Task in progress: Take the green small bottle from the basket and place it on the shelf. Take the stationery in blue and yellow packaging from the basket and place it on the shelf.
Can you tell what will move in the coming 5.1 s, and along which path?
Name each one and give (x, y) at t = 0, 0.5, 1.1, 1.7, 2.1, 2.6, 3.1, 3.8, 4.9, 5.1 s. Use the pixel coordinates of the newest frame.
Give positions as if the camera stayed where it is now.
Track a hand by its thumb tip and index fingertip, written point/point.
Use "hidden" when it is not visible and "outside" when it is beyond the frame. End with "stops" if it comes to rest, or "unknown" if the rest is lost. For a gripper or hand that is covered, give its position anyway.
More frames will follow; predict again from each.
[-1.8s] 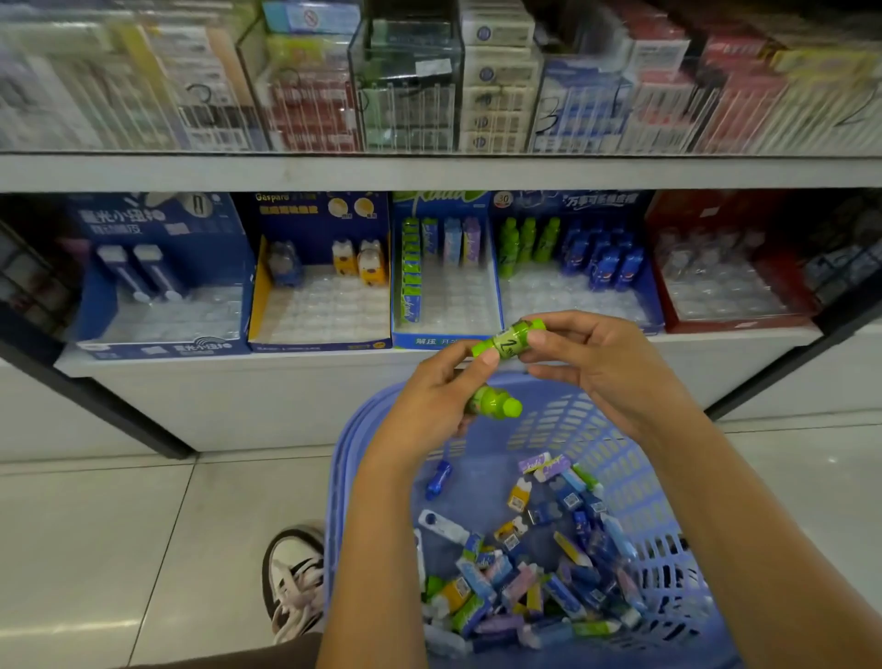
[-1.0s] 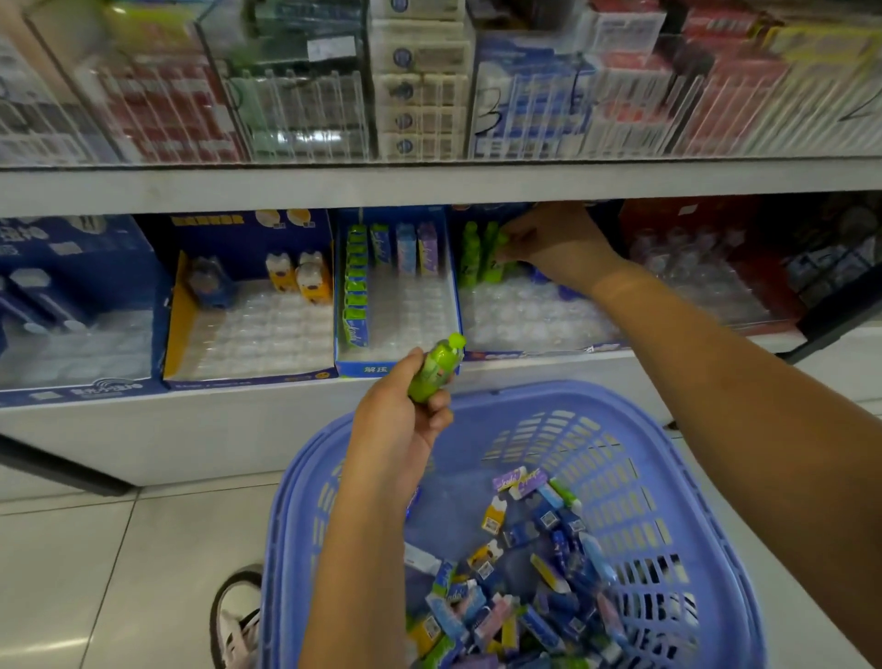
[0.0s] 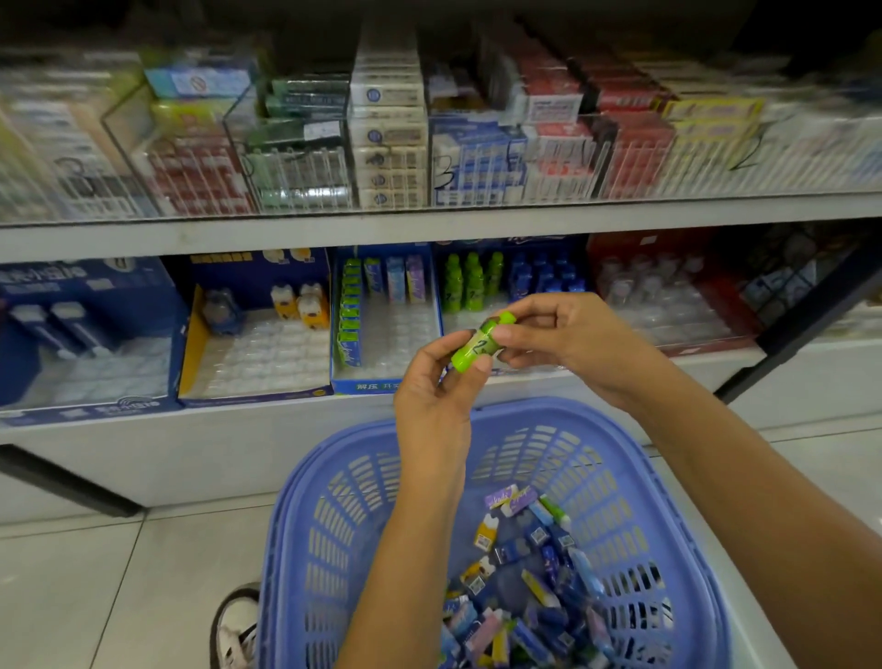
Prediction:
small green bottle: (482, 342) (497, 283) stops
blue eraser with clear cap: hidden hidden hidden hidden hidden hidden (525, 466) (426, 324) (255, 303) (247, 303)
blue eraser with clear cap: hidden hidden hidden hidden hidden hidden hidden (351, 364) (207, 397) (201, 390)
left hand: (485, 357)/(469, 330) (511, 403)/(496, 340) (513, 405)/(498, 345) (478, 607)/(478, 599) (476, 563)/(476, 569) (498, 550)/(495, 530) (518, 503)/(519, 499) (344, 363)/(360, 375) (224, 416)/(212, 392) (212, 406)/(187, 387)
right hand: (493, 336)/(486, 325) (503, 280)/(506, 267) (498, 286)/(502, 263) (537, 538)/(533, 510) (537, 528)/(523, 496) (528, 497)/(525, 496) (523, 466)/(514, 441) (436, 319)/(438, 294) (251, 288)/(255, 276) (246, 290)/(248, 278)

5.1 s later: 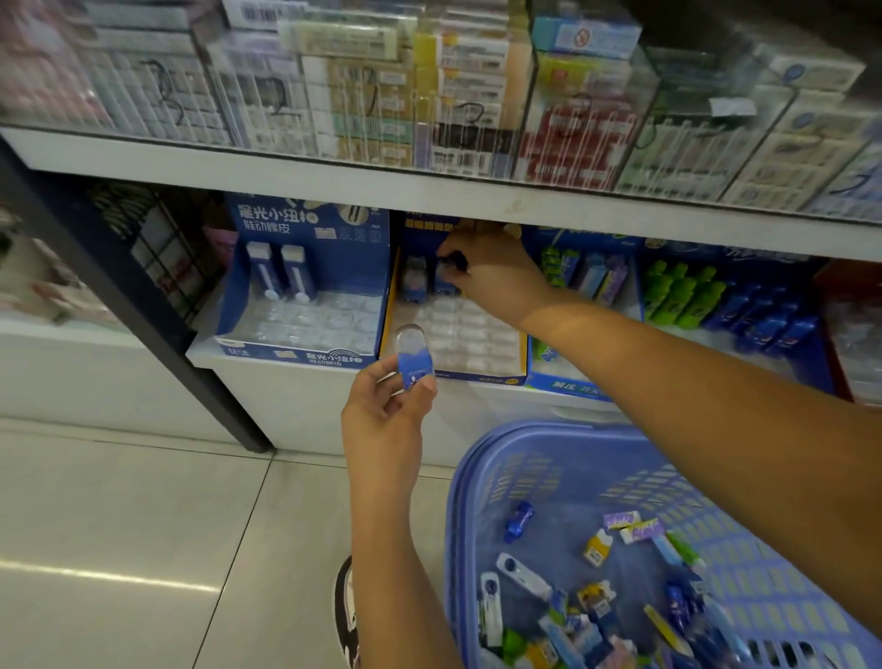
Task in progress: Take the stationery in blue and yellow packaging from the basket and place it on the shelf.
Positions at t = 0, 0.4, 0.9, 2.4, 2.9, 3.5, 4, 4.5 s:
blue eraser with clear cap: (413, 357) (447, 335) (445, 283) stops
purple and yellow eraser: hidden hidden hidden hidden hidden (674, 465) (660, 323) (615, 290)
green and blue eraser: hidden hidden hidden hidden (536, 563) (572, 445) (549, 409) (544, 393)
left hand: (429, 377)/(408, 352) (446, 352)/(437, 323) (481, 376)/(458, 346) (569, 589)/(551, 579) (559, 570)/(559, 579) (675, 479)/(647, 494) (584, 391)/(617, 429) (579, 388)/(609, 395)
right hand: (449, 263)/(445, 250) (452, 322)/(447, 309) (445, 277)/(451, 266) (675, 603)/(667, 605) (634, 612)/(646, 624) (679, 455)/(669, 428) (670, 312)/(671, 303) (621, 286)/(617, 277)

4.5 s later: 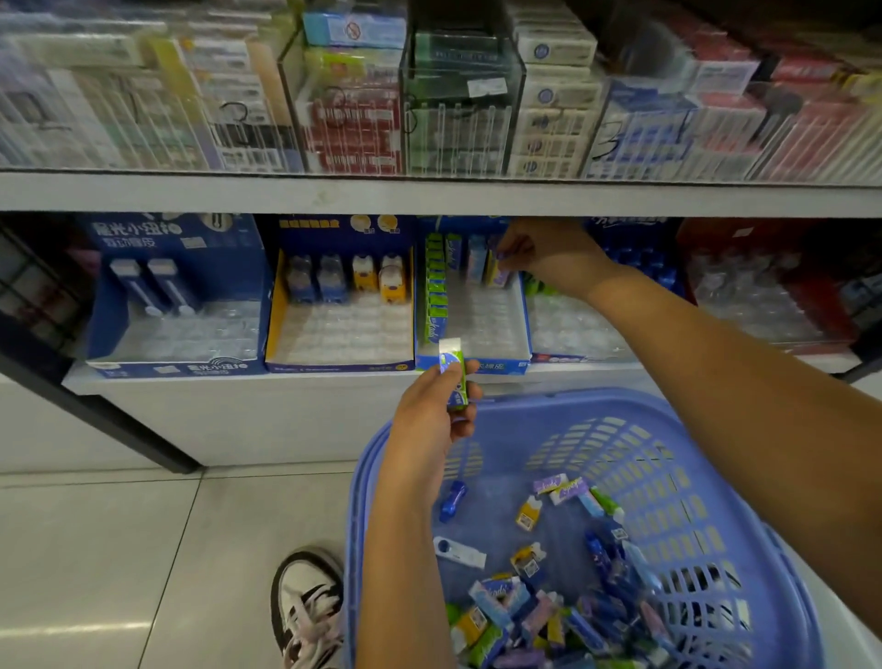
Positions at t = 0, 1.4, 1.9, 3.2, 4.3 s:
green and blue eraser: (453, 374) (477, 249) (455, 257) stops
purple and yellow eraser: (568, 490) (568, 490) (568, 490) (568, 491) (558, 416)
left hand: (455, 364)/(481, 367) (500, 366)/(478, 319) (496, 372)/(475, 318) (488, 594)/(484, 598) (535, 421)/(546, 436)
right hand: (501, 263)/(499, 254) (486, 246)/(490, 240) (450, 249)/(449, 244) (581, 498)/(573, 489) (560, 425)/(550, 410)

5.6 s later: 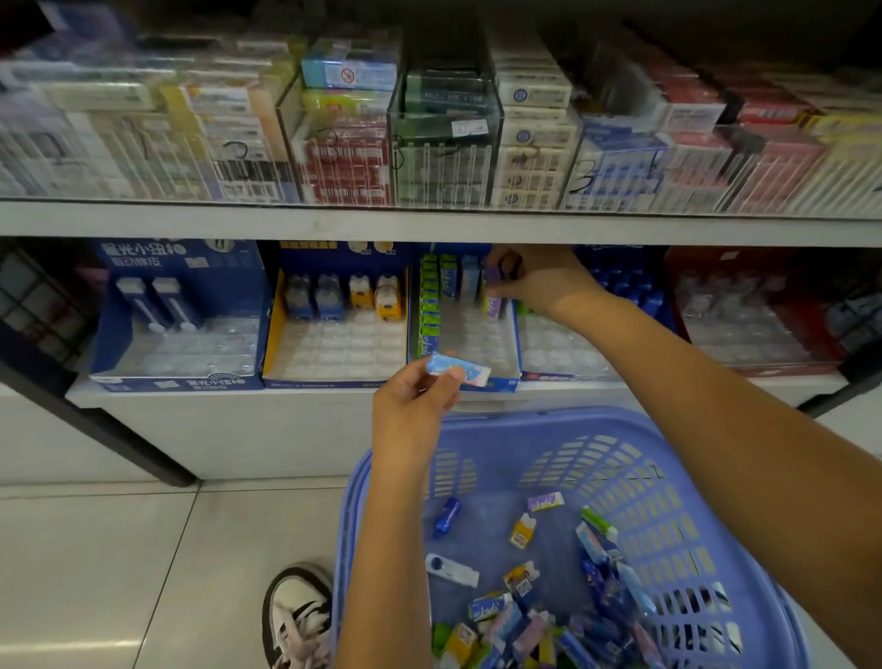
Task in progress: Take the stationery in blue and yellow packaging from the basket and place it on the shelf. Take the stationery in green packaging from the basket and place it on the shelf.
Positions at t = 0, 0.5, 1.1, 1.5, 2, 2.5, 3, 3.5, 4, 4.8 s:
light blue and pink eraser: (458, 370) (503, 299) (471, 285) stops
purple and yellow eraser: (544, 501) (544, 501) (544, 501) (544, 501) (544, 501) (540, 500) (541, 509) (530, 452) (520, 307) (492, 306)
green and blue eraser: hidden hidden hidden hidden hidden hidden hidden (487, 456) (427, 381) (441, 373)
left hand: (456, 369)/(459, 361) (502, 361)/(490, 337) (504, 392)/(478, 345) (502, 392)/(478, 346) (512, 554)/(501, 571) (489, 612)/(490, 593) (495, 621)/(482, 612) (527, 456)/(514, 482) (445, 369)/(467, 397) (432, 361)/(445, 365)
right hand: (488, 289)/(488, 269) (508, 306)/(491, 291) (470, 277)/(464, 278) (465, 269)/(473, 276) (558, 512)/(570, 504) (559, 518)/(550, 500) (550, 525)/(556, 524) (531, 483)/(547, 465) (537, 297)/(528, 286) (493, 298)/(493, 290)

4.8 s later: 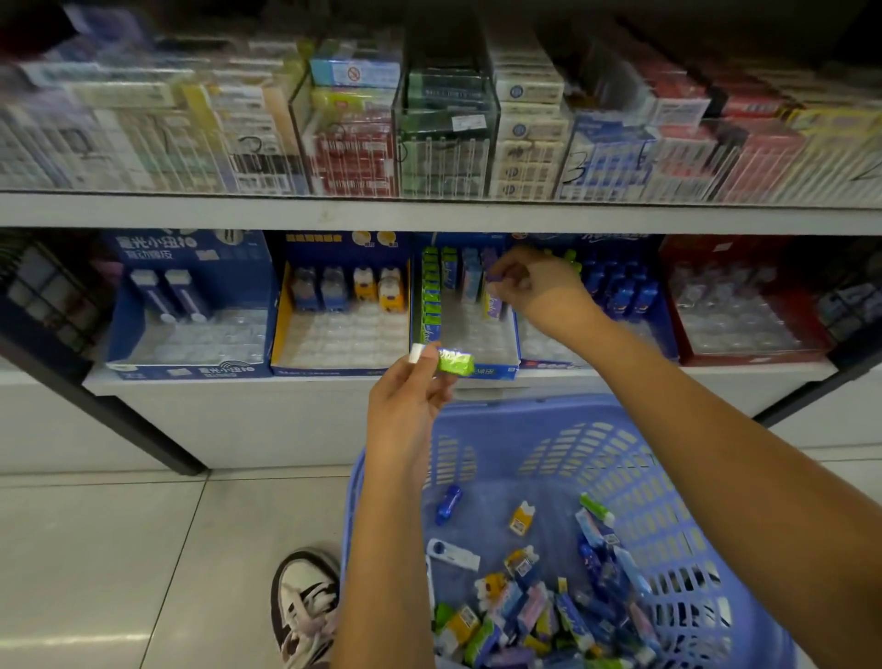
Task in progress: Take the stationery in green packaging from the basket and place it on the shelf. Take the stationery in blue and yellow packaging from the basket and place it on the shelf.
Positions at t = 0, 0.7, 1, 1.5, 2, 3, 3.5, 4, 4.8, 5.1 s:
green and blue eraser: (442, 360) (471, 272) (452, 278) (452, 281) (450, 280) (450, 280) (450, 280) (450, 280) hidden hidden
green and blue eraser: hidden hidden hidden hidden hidden hidden (570, 480) (520, 327) (453, 293) (451, 288)
blue eraser with clear cap: hidden hidden hidden hidden hidden hidden hidden (459, 374) (396, 358) (395, 355)
left hand: (434, 347)/(446, 351) (493, 377)/(474, 336) (497, 383)/(471, 335) (498, 378)/(476, 338) (529, 570)/(527, 575) (527, 601)/(518, 596) (558, 485)/(565, 495) (465, 376)/(475, 383) (397, 346)/(413, 358) (395, 354)/(407, 349)
right hand: (492, 289)/(492, 281) (483, 266)/(482, 254) (453, 273)/(451, 264) (448, 273)/(446, 260) (588, 527)/(597, 527) (579, 600)/(590, 599) (565, 467)/(548, 456) (529, 317)/(533, 306) (449, 286)/(449, 274) (447, 282)/(450, 264)

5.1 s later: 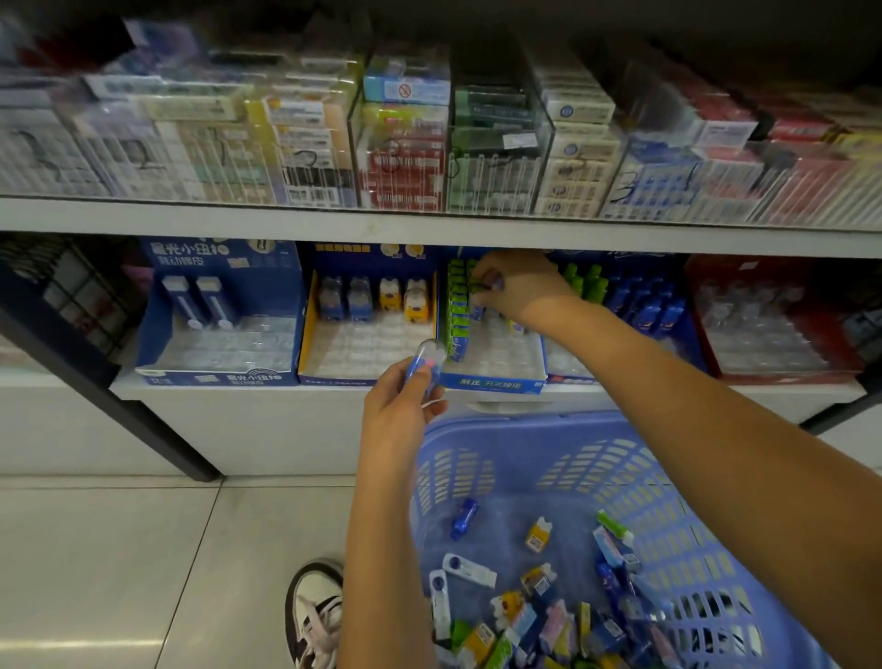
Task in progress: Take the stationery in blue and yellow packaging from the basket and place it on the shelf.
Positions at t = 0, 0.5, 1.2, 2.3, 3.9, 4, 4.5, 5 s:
blue eraser with clear cap: (425, 367) (378, 329) (329, 311) stops
yellow and white eraser: hidden hidden hidden hidden (394, 298) (391, 303) (389, 307) (375, 301)
yellow and white eraser: hidden hidden hidden hidden (338, 402) (327, 401) (336, 384) (396, 354)
left hand: (424, 366)/(437, 361) (374, 348)/(344, 321) (378, 385)/(362, 354) (504, 594)/(497, 586) (341, 389)/(345, 405) (329, 389)/(333, 393) (332, 389)/(341, 379) (388, 356)/(372, 334)
right hand: (474, 295)/(477, 277) (389, 316)/(394, 306) (326, 306)/(332, 295) (564, 570)/(534, 552) (400, 283)/(397, 272) (393, 289)/(388, 275) (389, 286)/(381, 277) (399, 360)/(356, 330)

